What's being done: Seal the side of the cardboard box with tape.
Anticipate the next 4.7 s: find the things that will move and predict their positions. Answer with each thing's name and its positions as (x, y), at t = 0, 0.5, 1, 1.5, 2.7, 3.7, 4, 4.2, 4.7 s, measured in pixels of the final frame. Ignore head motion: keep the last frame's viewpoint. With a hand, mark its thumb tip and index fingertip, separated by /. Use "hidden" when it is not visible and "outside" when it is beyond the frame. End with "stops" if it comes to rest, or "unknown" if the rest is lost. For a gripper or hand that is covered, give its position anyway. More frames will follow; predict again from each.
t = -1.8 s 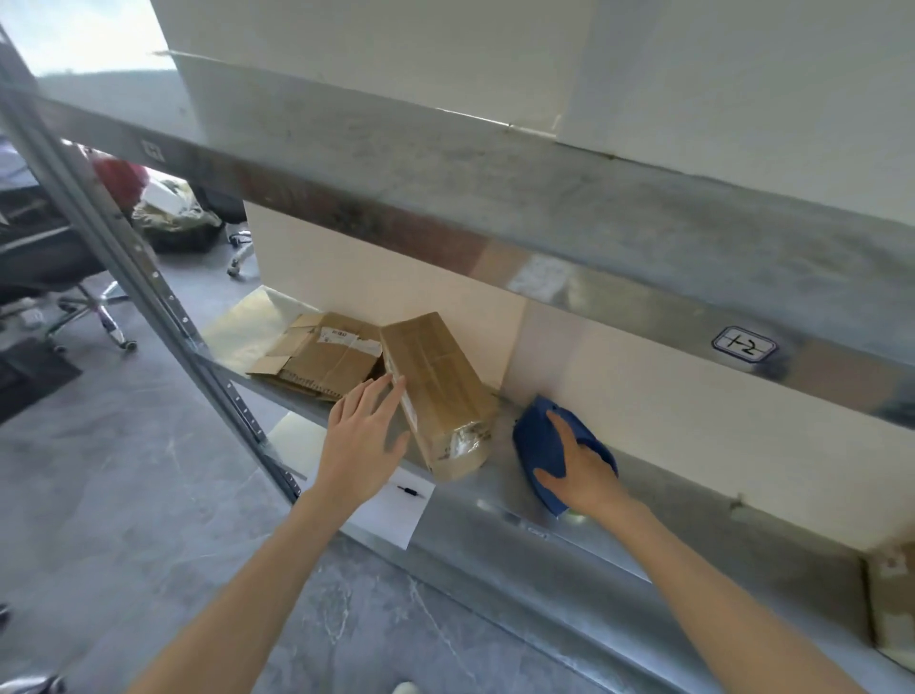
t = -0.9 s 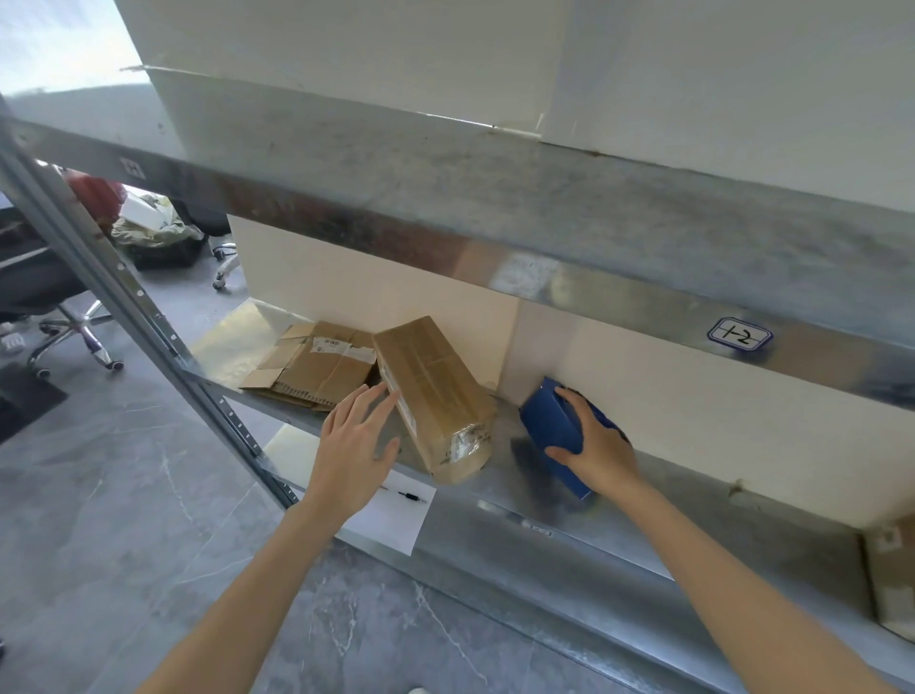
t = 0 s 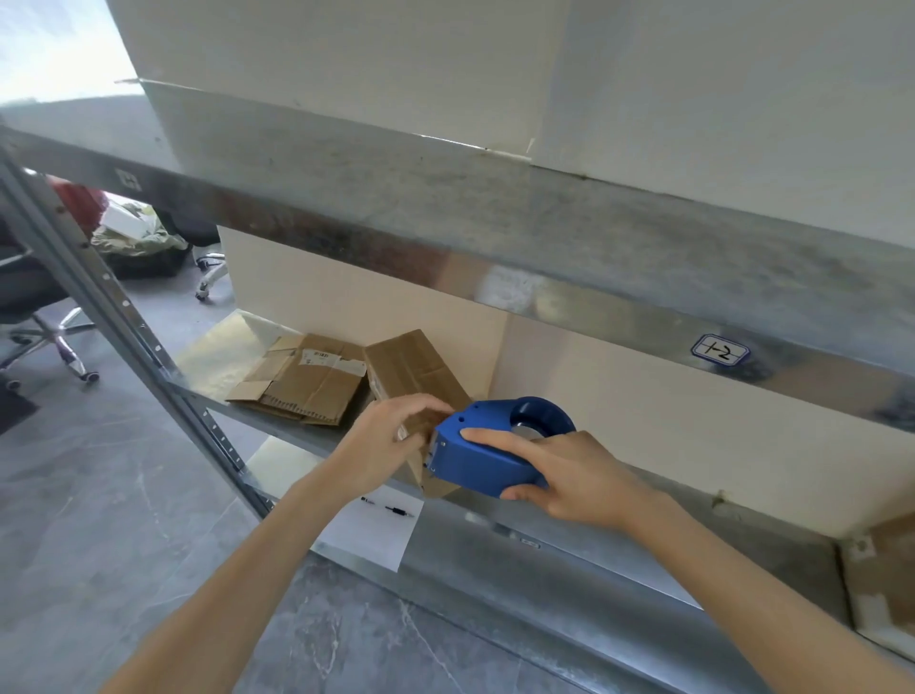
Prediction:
blue tape dispenser: (496, 445) (501, 458) (535, 486) (531, 485) (526, 461) (522, 452) stops
left hand: (423, 433)/(456, 411) (417, 438)/(422, 440) (403, 463)/(411, 438) (411, 450)/(421, 416) (412, 444)/(412, 431) (421, 457)/(410, 433) (409, 443)/(405, 433) (407, 443)/(408, 432) (418, 454)/(426, 420)
right hand: (497, 485)/(474, 419) (504, 483)/(474, 423) (535, 503)/(508, 434) (533, 501)/(509, 433) (524, 477)/(501, 415) (518, 469)/(492, 410) (520, 465)/(492, 405) (519, 467)/(494, 407) (519, 459)/(489, 402)

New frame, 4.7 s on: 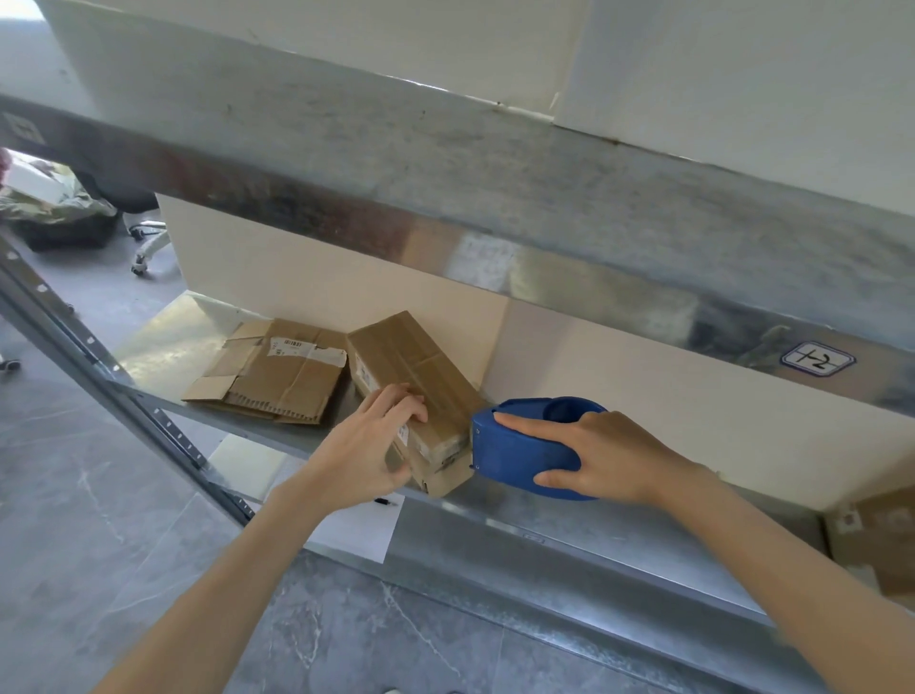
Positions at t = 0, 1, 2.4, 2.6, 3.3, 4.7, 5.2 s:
long brown cardboard box: (417, 393) (407, 398) (411, 406) (407, 409) (394, 409) stops
blue tape dispenser: (538, 446) (518, 459) (510, 440) (504, 444) (490, 438) (559, 445) (555, 446)
left hand: (418, 458)/(425, 419) (413, 472)/(407, 441) (404, 486)/(418, 431) (400, 491)/(415, 437) (398, 485)/(404, 429) (405, 490)/(405, 436) (406, 490)/(404, 437)
right hand: (532, 460)/(500, 400) (512, 477)/(472, 424) (490, 450)/(471, 392) (484, 455)/(465, 399) (460, 443)/(447, 393) (542, 451)/(554, 398) (553, 458)/(564, 411)

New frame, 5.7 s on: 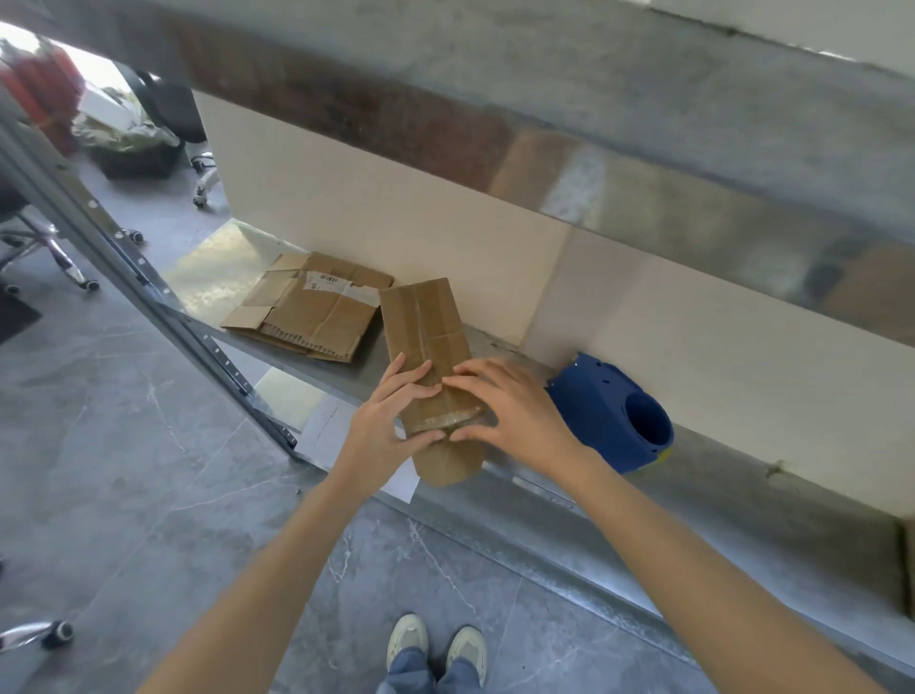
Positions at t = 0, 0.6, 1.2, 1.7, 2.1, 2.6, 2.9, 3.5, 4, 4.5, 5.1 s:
left hand: (446, 430)/(438, 389) (437, 417)/(440, 385) (417, 418)/(438, 384) (413, 419)/(438, 384) (410, 418)/(438, 383) (397, 413)/(438, 383) (409, 416)/(438, 384) (430, 449)/(438, 381) (435, 432)/(439, 381) (440, 427)/(439, 384) (441, 425)/(439, 383)
right hand: (450, 431)/(447, 376) (455, 416)/(449, 377) (471, 405)/(455, 383) (466, 438)/(469, 362) (464, 433)/(469, 348) (489, 403)/(469, 354) (479, 398)/(469, 353) (482, 426)/(461, 372) (470, 422)/(464, 381) (458, 425)/(461, 361) (444, 427)/(467, 354)

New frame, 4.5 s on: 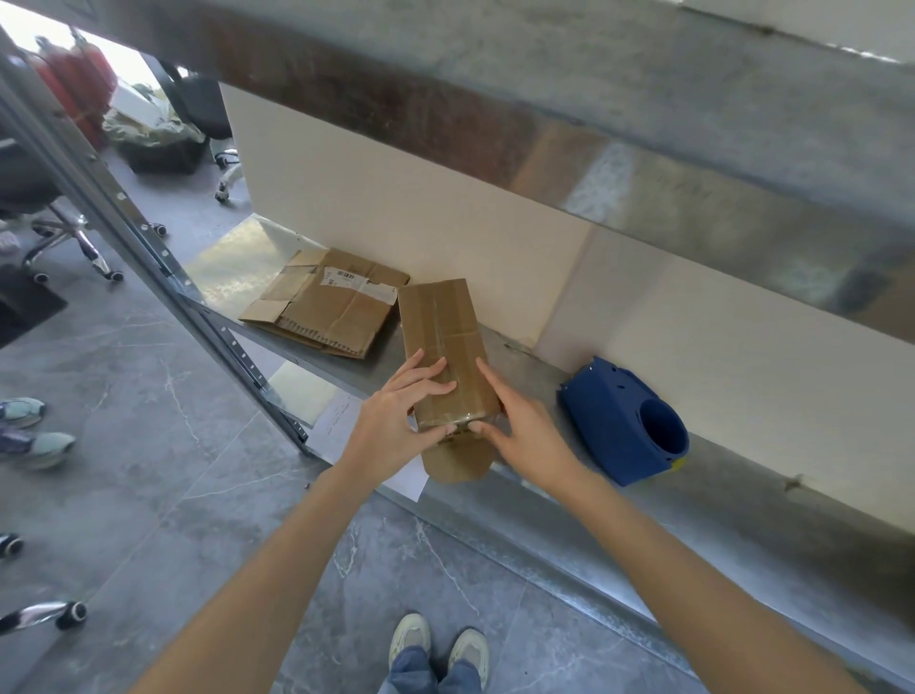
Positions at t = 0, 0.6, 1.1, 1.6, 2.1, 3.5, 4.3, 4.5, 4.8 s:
long brown cardboard box: (448, 361) (447, 362) (447, 362) (446, 364) (448, 365) (442, 363) (456, 376) (456, 377) (432, 371)
left hand: (452, 427)/(452, 384) (453, 424)/(452, 383) (447, 406)/(452, 383) (444, 416)/(453, 378) (448, 424)/(452, 384) (411, 380)/(423, 299) (408, 375)/(406, 327) (391, 376)/(395, 318) (359, 409)/(387, 313)
right hand: (470, 426)/(475, 361) (456, 427)/(481, 354) (457, 411)/(482, 355) (469, 413)/(483, 356) (456, 425)/(479, 356) (498, 430)/(486, 372) (471, 426)/(536, 378) (476, 422)/(530, 378) (469, 416)/(498, 354)

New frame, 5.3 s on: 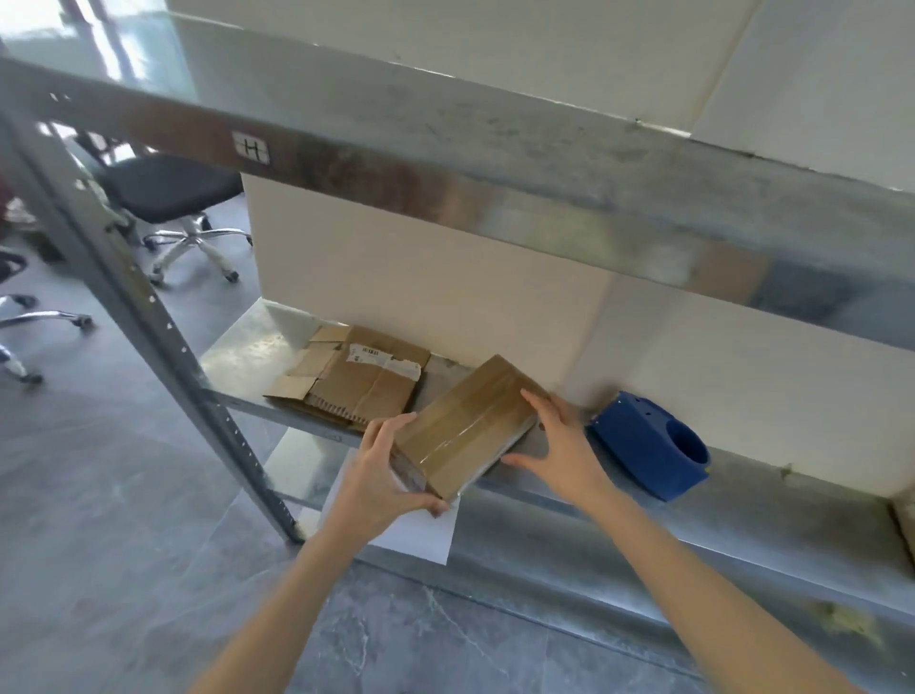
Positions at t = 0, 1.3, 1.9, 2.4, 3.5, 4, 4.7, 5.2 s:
long brown cardboard box: (466, 426) (544, 436) (537, 434) (547, 436) (549, 429) (547, 428) (548, 433) (557, 428)
blue tape dispenser: (649, 445) (649, 445) (649, 445) (649, 445) (647, 440) (653, 436) (663, 449) (627, 470)
left hand: (452, 514)/(418, 416) (539, 500)/(515, 457) (544, 490)/(528, 453) (535, 501)/(520, 455) (541, 491)/(524, 447) (545, 490)/(525, 450) (545, 486)/(534, 456) (548, 486)/(563, 459)
right hand: (498, 457)/(522, 387) (583, 471)/(562, 431) (578, 457)/(551, 421) (591, 456)/(574, 401) (647, 462)/(635, 402) (645, 441)/(643, 396) (666, 469)/(642, 428) (641, 512)/(610, 481)

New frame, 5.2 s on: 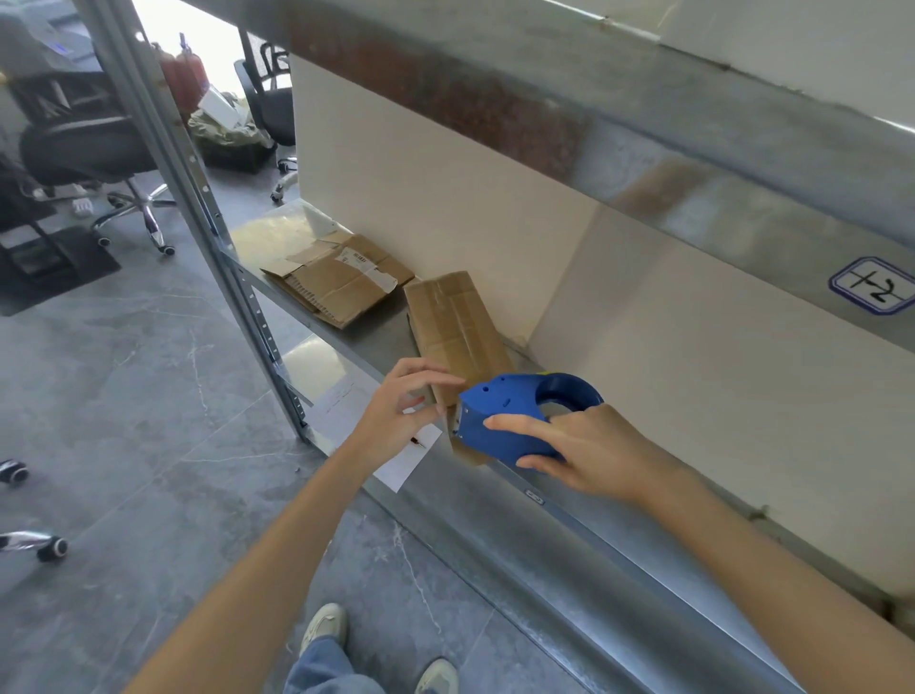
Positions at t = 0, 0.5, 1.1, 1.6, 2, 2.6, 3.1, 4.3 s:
long brown cardboard box: (457, 345) (483, 343) stops
blue tape dispenser: (525, 416) (520, 439) (540, 452) (547, 463) (545, 457) (564, 459) (593, 469) (615, 450)
left hand: (444, 407)/(462, 383) (453, 406)/(456, 406) (465, 409)/(465, 413) (483, 414)/(476, 415) (486, 411)/(479, 413) (484, 411)/(478, 416) (496, 412)/(486, 413) (483, 422)/(467, 411)
right hand: (519, 458)/(494, 414) (519, 473)/(492, 427) (545, 470)/(520, 420) (548, 476)/(529, 426) (548, 473)/(532, 422) (568, 485)/(544, 434) (592, 485)/(574, 431) (607, 461)/(581, 415)

